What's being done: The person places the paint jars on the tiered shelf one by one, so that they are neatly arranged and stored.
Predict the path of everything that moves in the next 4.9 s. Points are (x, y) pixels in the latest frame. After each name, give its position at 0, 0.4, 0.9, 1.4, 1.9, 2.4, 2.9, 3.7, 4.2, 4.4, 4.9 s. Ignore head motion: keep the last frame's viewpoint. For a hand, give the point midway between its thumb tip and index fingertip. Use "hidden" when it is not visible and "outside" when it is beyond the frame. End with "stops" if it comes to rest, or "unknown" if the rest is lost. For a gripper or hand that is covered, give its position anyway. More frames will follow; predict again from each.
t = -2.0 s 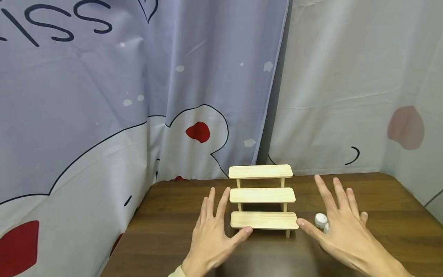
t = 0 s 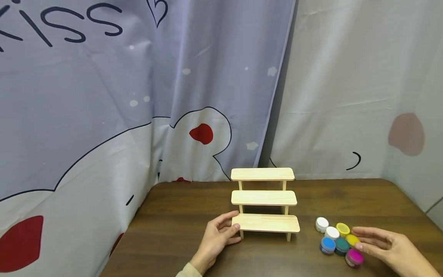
golden yellow paint jar: (352, 242) (352, 242) (353, 243) (356, 241) (357, 229) (349, 218) (336, 200) (321, 177) (309, 168) (305, 168) (292, 166)
right hand: (349, 233) (351, 237) (350, 239) (350, 236) (351, 225) (344, 214) (332, 197) (318, 174) (307, 166) (301, 166) (288, 163)

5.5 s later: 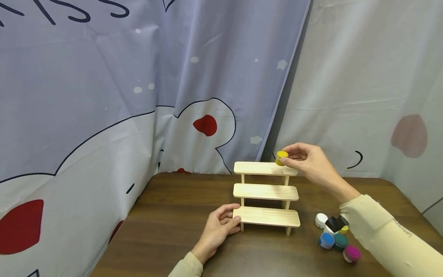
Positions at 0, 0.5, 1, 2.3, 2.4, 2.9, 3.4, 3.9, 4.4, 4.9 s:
golden yellow paint jar: (282, 158) (270, 156) (259, 157) (246, 161) stops
right hand: (278, 156) (267, 154) (255, 155) (243, 159) (243, 159) (244, 161) (244, 160) (249, 154) (263, 147) (288, 142)

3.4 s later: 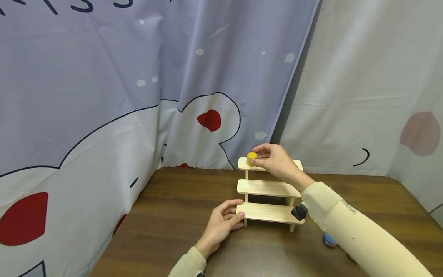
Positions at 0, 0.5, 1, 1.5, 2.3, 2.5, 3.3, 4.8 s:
right hand: (249, 156) (254, 150) (268, 143) (294, 138) (331, 135) (335, 138) (344, 150) (360, 191)

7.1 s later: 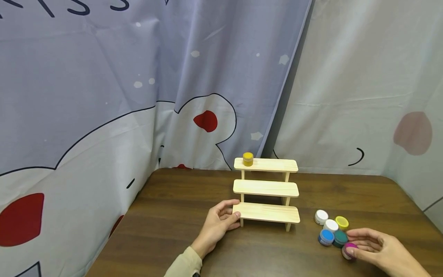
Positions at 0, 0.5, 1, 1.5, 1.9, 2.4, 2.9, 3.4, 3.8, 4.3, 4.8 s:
magenta paint jar: (350, 251) (352, 251) (352, 250) (354, 245) (362, 226) (365, 207) (353, 190) (335, 174) (322, 165) (306, 158) (298, 155)
right hand: (342, 238) (342, 242) (344, 247) (344, 240) (353, 222) (356, 204) (345, 188) (328, 173) (314, 164) (299, 157) (290, 155)

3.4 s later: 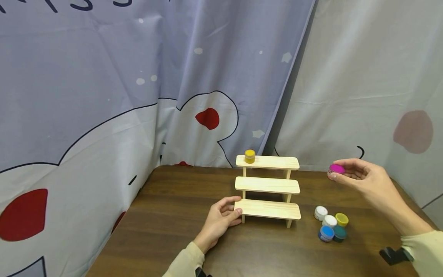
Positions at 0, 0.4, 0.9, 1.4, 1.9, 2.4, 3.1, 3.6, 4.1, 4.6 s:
magenta paint jar: (336, 172) (323, 162) (308, 156) (300, 153) (294, 152) (288, 150) (276, 151) (270, 154) stops
right hand: (329, 170) (315, 162) (301, 155) (292, 153) (287, 151) (280, 150) (270, 150) (263, 153) stops

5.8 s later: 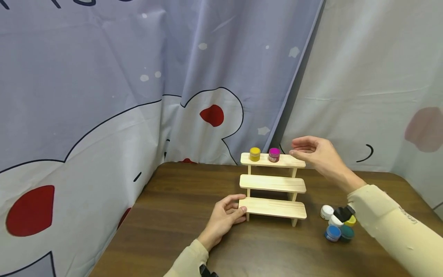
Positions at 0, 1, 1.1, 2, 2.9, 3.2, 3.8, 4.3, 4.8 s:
right hand: (287, 148) (325, 154) (328, 155) (350, 166) (353, 186) (351, 194) (347, 208) (345, 214) (343, 215)

